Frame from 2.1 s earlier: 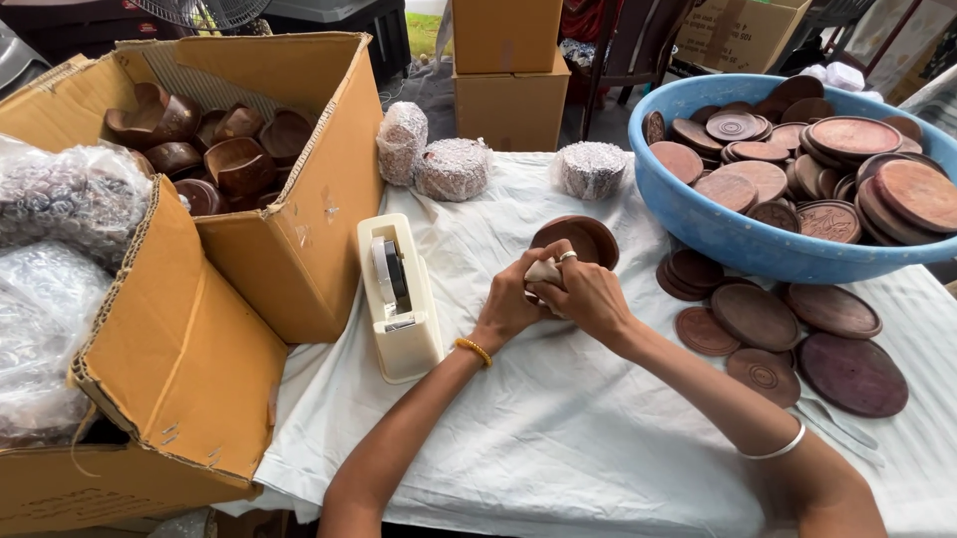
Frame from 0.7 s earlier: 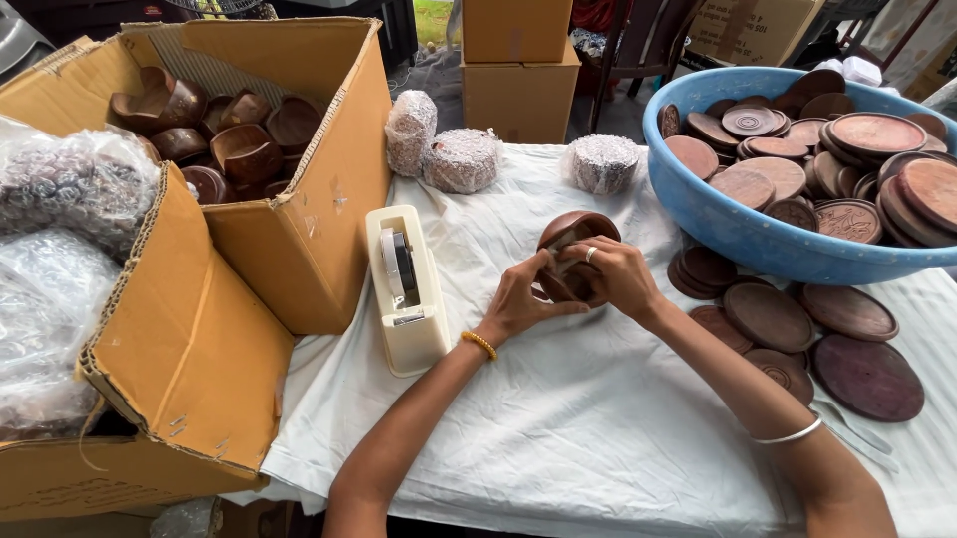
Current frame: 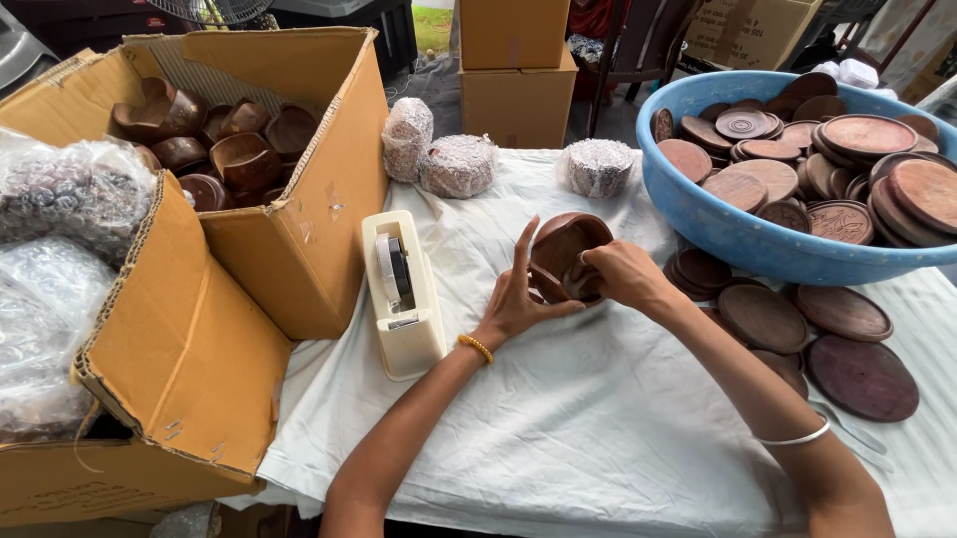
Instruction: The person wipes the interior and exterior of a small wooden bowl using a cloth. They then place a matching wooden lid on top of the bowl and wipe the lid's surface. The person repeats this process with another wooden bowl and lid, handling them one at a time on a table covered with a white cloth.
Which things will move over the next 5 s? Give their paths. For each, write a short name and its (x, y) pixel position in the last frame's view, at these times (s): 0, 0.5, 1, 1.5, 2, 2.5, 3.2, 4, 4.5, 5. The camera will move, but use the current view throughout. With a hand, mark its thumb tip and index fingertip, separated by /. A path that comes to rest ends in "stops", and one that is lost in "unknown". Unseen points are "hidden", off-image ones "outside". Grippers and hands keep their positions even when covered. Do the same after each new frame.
round wooden bowl with notched rim: (568, 259) (570, 260) (567, 258) (567, 259) (570, 261) (565, 259) (564, 254) (589, 258) (589, 271) (589, 271)
small beige wiping cloth: (580, 273) (574, 247) (566, 267) (577, 268) (558, 251) (575, 266) (573, 256) (687, 300) (692, 304) (695, 314)
brown wooden lid: (763, 317) (763, 317) (763, 317) (763, 317) (763, 317) (763, 317) (763, 317) (763, 317) (778, 315) (628, 240)
left hand: (581, 309)/(531, 217) (580, 311)/(544, 221) (580, 308)/(540, 220) (581, 309)/(540, 219) (581, 310)/(543, 221) (580, 307)/(535, 220) (580, 295)/(528, 220) (626, 311)/(628, 287) (805, 358)/(766, 286) (661, 278)/(624, 207)
right hand: (602, 280)/(593, 269) (590, 246)/(586, 233) (581, 287)/(582, 276) (596, 269)/(596, 257) (581, 258)/(573, 243) (592, 277)/(589, 269) (589, 263)/(586, 255) (646, 323)/(650, 291) (635, 321)/(640, 288) (647, 326)/(655, 311)

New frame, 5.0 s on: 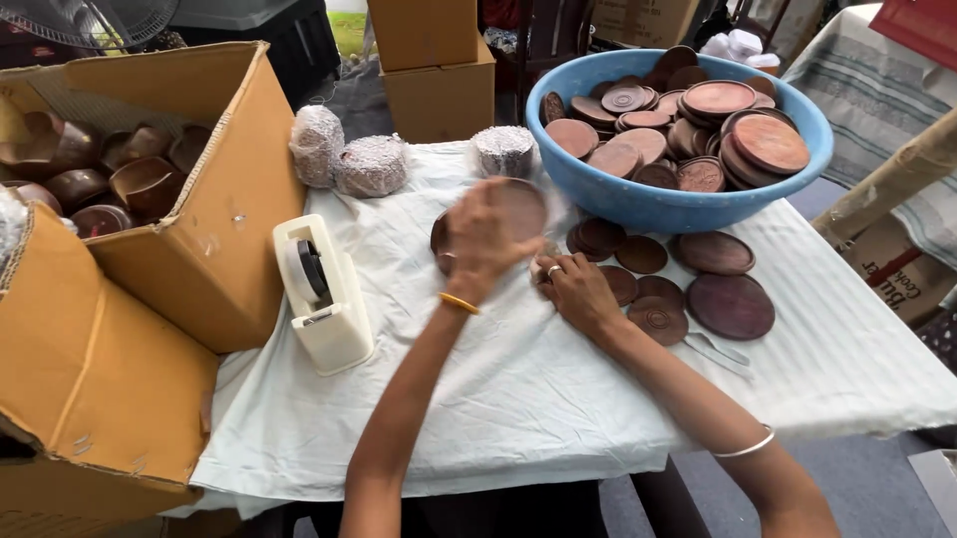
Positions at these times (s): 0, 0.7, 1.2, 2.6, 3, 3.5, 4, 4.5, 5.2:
round wooden bowl with notched rim: (449, 244) (449, 244) (449, 244) (449, 244) (449, 244) (449, 244) (466, 242) (476, 238) (485, 241)
brown wooden lid: (508, 212) (477, 227) (469, 235) (477, 240) hidden hidden hidden hidden hidden
pinkish-brown wooden lid: (715, 251) (715, 251) (715, 251) hidden (482, 216) (476, 230) stops
dark purple wooden lid: (730, 305) (730, 305) (730, 305) (730, 305) (730, 305) (730, 305) (730, 305) (717, 301) (774, 285)
left hand: (544, 244)/(500, 182) (503, 252)/(446, 196) (510, 245)/(475, 208) (452, 220)/(443, 215) (413, 213)/(420, 215) (421, 211)/(431, 218) (460, 230)/(441, 220) (457, 224)/(439, 221) (432, 212)/(433, 218)
right hand: (543, 291)/(549, 276) (542, 290)/(541, 259) (540, 287)/(538, 257) (684, 243)/(686, 242) (511, 226)/(507, 216) (520, 249)/(498, 231) (522, 251)/(502, 233) (657, 301)/(692, 257) (738, 328)/(804, 272)

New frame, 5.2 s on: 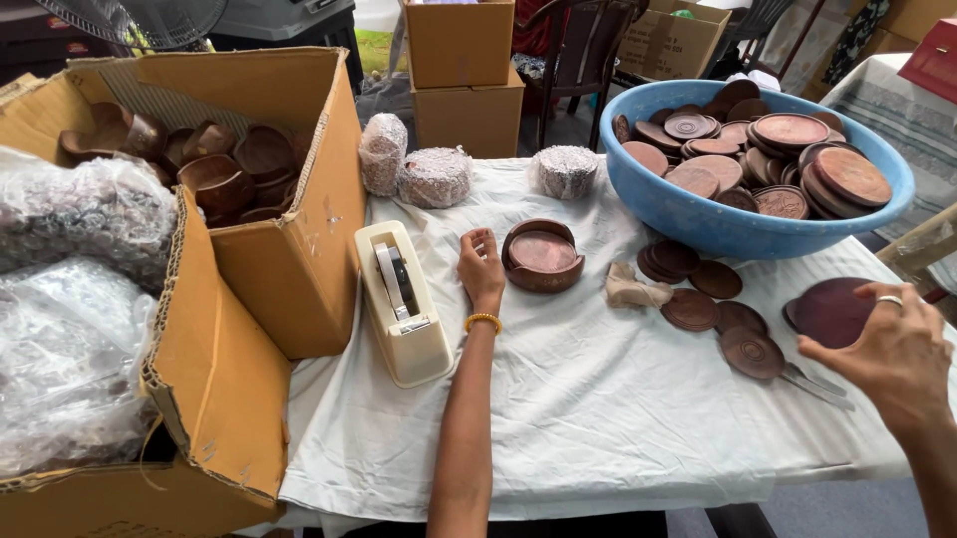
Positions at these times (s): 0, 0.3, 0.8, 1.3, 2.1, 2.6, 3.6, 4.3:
round wooden bowl with notched rim: (543, 257) (543, 257) (543, 257) (543, 257) (537, 255) (551, 249) (544, 237) (547, 237)
dark purple wooden lid: (837, 312) (639, 256) (532, 243) (539, 245) (537, 241) (552, 234) (549, 218) (569, 225)
left hand: (488, 227)/(484, 233) (483, 226)/(480, 231) (486, 228)/(483, 233) (510, 234)/(492, 232) (502, 230)/(492, 251) (519, 229)/(513, 241) (571, 284)/(508, 199) (572, 278)/(517, 198)
right hand: (799, 354)/(868, 301) (620, 303)/(651, 214) (529, 268)/(557, 204) (556, 223)/(573, 216) (553, 228)/(571, 252) (560, 228)/(571, 248) (544, 229)/(540, 243) (567, 217)/(551, 220)

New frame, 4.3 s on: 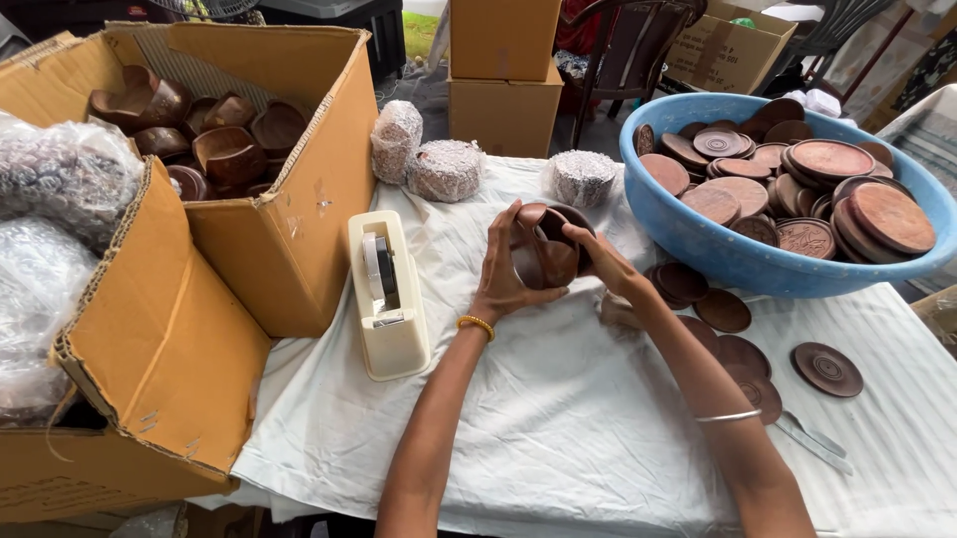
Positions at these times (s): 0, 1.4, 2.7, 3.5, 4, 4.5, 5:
round wooden bowl with notched rim: (543, 247) (537, 245) (547, 255) (546, 241) (555, 238) (525, 218) (547, 231)
dark purple wooden lid: (568, 236) (573, 286) stops
left hand: (564, 292)/(515, 202) (559, 285)/(511, 201) (559, 307)/(510, 201) (549, 258)/(499, 202) (521, 236)/(485, 202) (493, 226)/(510, 219) (546, 260)/(519, 223)
right hand: (569, 227)/(556, 227) (563, 231)/(564, 224) (581, 251)/(577, 238) (588, 237)/(576, 210) (597, 232)/(588, 217) (563, 226)/(572, 219) (562, 225)/(553, 242)

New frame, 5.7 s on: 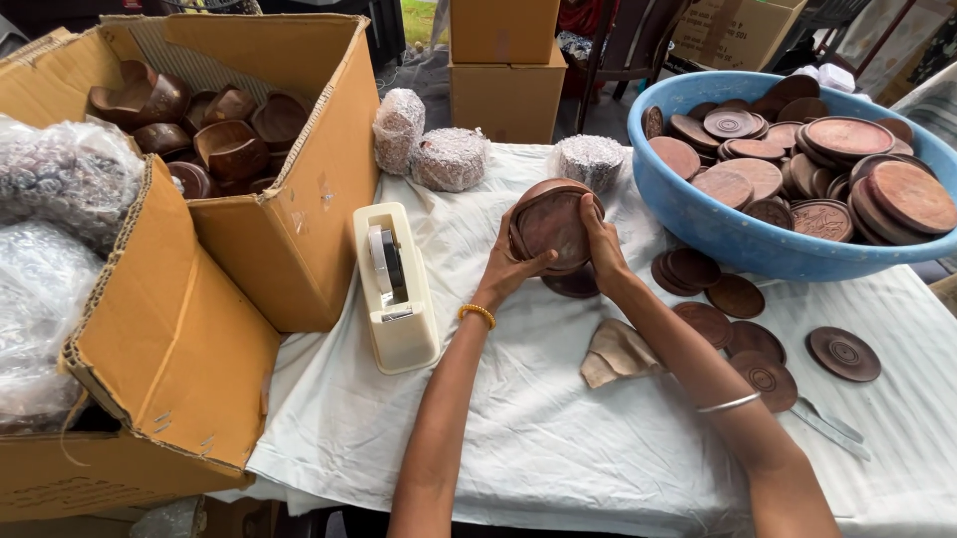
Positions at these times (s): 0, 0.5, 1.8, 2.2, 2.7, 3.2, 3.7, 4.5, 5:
round wooden bowl with notched rim: (553, 223) (529, 236) (548, 245) (537, 237) (531, 238) (529, 236) (527, 238) (535, 234) (551, 227)
pinkish-brown wooden lid: (552, 230) (531, 226) (552, 240) (540, 232) (529, 229) (524, 230) (524, 230) (532, 231) (546, 229)
left hand: (557, 257)/(528, 202) (497, 215)/(494, 208) (518, 223)/(515, 207) (520, 226)/(503, 215) (545, 244)/(503, 213) (543, 249)/(500, 210) (543, 250)/(498, 209) (541, 259)/(504, 203) (542, 250)/(511, 192)
right hand: (591, 200)/(566, 214) (571, 218)/(580, 239) (571, 251)/(568, 220) (577, 247)/(552, 230) (558, 244)/(556, 238) (552, 244)/(550, 229) (532, 277)/(545, 228) (535, 266)/(558, 210) (556, 245)/(573, 206)

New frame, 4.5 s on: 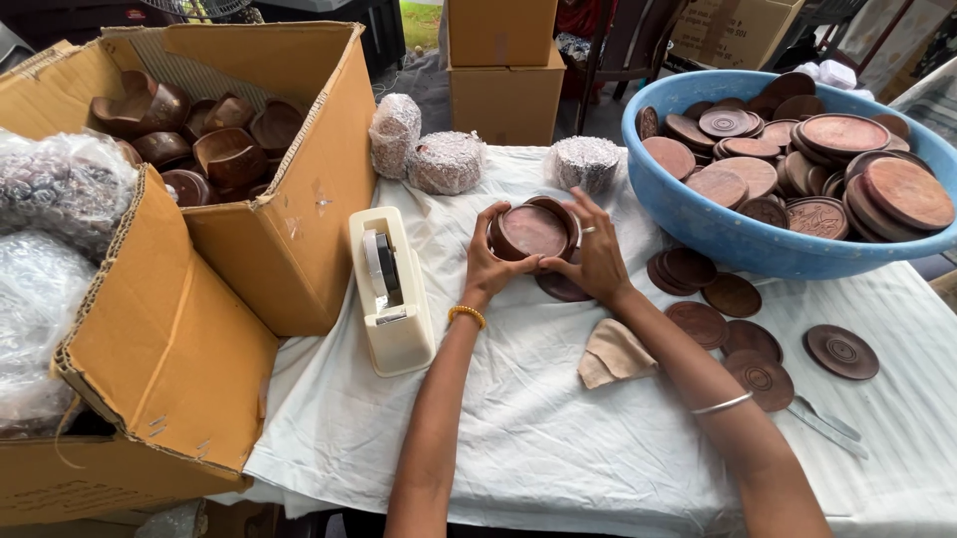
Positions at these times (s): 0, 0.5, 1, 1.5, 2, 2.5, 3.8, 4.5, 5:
round wooden bowl with notched rim: (534, 235) (550, 228) (543, 223) (524, 228) (517, 228) (511, 228) (537, 237) (550, 241) (550, 245)
pinkish-brown wooden lid: (531, 232) (546, 230) (540, 240) (521, 231) (516, 229) (511, 228) hidden hidden hidden
dark purple wooden lid: (565, 281) (565, 281) (565, 281) (565, 281) (565, 281) (570, 275) (532, 235) (545, 234) (544, 237)
left hand: (541, 260)/(503, 204) (542, 251)/(509, 194) (528, 230)/(508, 204) (493, 216)/(483, 203) (486, 215)/(477, 206) (486, 217)/(468, 207) (538, 240)/(505, 200) (557, 288)/(516, 199) (552, 276)/(518, 208)
right hand: (535, 267)/(556, 211) (555, 246)/(572, 207) (548, 247)/(580, 204) (586, 222)/(590, 206) (563, 242)/(578, 227) (562, 289)/(581, 246) (549, 242)/(561, 207) (593, 214)/(589, 216) (606, 209)/(587, 220)

